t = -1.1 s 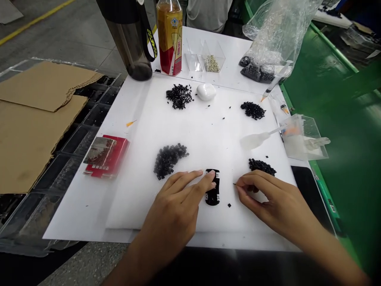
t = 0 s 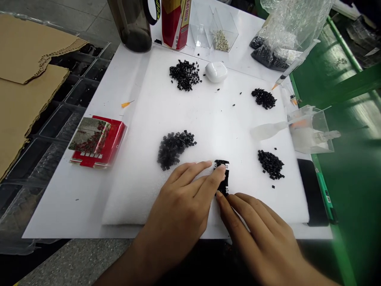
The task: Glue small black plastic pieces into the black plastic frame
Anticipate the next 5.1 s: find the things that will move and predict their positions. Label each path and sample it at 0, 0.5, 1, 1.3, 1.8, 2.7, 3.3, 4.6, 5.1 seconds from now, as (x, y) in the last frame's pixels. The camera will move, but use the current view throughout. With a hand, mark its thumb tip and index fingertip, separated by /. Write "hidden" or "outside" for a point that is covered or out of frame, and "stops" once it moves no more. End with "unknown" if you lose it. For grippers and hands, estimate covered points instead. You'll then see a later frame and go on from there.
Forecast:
black plastic frame: (222, 177) (223, 176) (217, 186) (222, 182) (224, 179) (224, 180) (218, 182) (220, 184) (217, 178)
white glue bottle with thin nozzle: (265, 131) (265, 131) (306, 168) (304, 188) (292, 184) (291, 184) (296, 188) hidden (260, 132)
left hand: (209, 186)/(226, 168) (203, 187)/(235, 174) (209, 191)/(225, 173) (214, 192)/(228, 181) (218, 189)/(228, 184) (219, 186)/(226, 190) (215, 192)/(224, 192) (214, 193)/(224, 196) (216, 194)/(239, 192)
right hand: (239, 226)/(221, 200) (273, 179)/(287, 164) (324, 154)/(302, 157) (298, 167)/(305, 191) (284, 162)/(285, 179) (278, 163)/(284, 183) (280, 169)/(292, 192) unknown

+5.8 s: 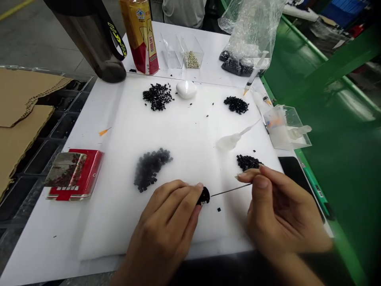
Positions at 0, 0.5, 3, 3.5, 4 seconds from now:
right hand: (248, 181)/(263, 165) (248, 178)/(253, 164) unknown

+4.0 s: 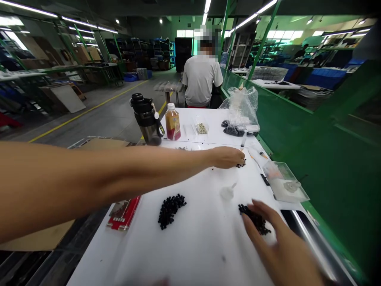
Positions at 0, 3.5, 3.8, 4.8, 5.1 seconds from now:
white glue bottle with thin nozzle: (227, 192) hidden (224, 182) stops
left hand: (182, 197)/(184, 186) (201, 229)/(205, 207) (198, 228)/(205, 208) (199, 232)/(206, 212) (199, 232)/(206, 214)

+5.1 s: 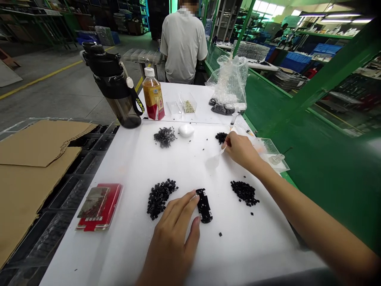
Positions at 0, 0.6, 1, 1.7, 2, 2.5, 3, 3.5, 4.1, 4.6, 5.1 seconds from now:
small black plastic piece: hidden (211, 217) (211, 222) (215, 232) (215, 235) (212, 239) (222, 220) (212, 221) hidden hidden hidden
left hand: (194, 217)/(201, 197) (213, 218)/(221, 228) (214, 228)/(222, 230) (211, 238)/(222, 242) (212, 236)/(222, 247) (208, 238)/(217, 250) (197, 229)/(208, 208) (192, 222)/(199, 194) (194, 223)/(199, 195) (189, 226)/(194, 197) (179, 230)/(193, 201)
right hand: (226, 145)/(228, 145) (216, 227)/(216, 224) (225, 238)/(215, 231) (225, 240)/(217, 232) (234, 255)/(216, 235) (230, 260)/(213, 240) (232, 233)/(223, 225) (223, 228)/(214, 220) (221, 231)/(214, 221) (226, 242)/(220, 235) (219, 211)/(212, 206)

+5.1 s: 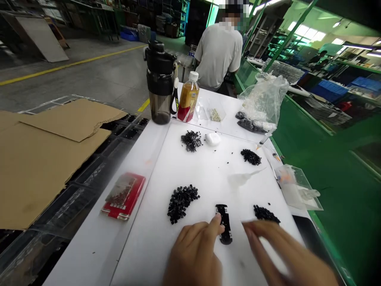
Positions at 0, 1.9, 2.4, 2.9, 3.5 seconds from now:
black plastic frame: (224, 224) (215, 222) (215, 222) (215, 222) (220, 228)

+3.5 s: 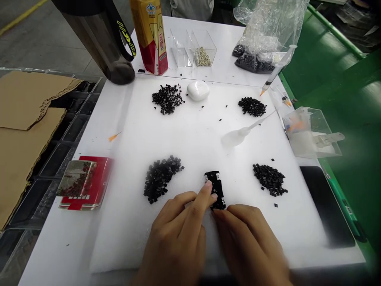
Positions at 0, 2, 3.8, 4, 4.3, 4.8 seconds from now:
black plastic frame: (215, 191) (212, 186) hidden (204, 186) (205, 186) (207, 185)
small black plastic piece: (276, 205) (276, 205) (276, 205) (276, 205) (266, 211) (263, 207)
left hand: (193, 212)/(211, 185) (202, 228)/(220, 214) unknown
right hand: (225, 219)/(218, 212) (277, 212)/(283, 200) (310, 194)/(305, 191) (291, 214)/(283, 205) (277, 216)/(273, 214) (275, 212)/(271, 214)

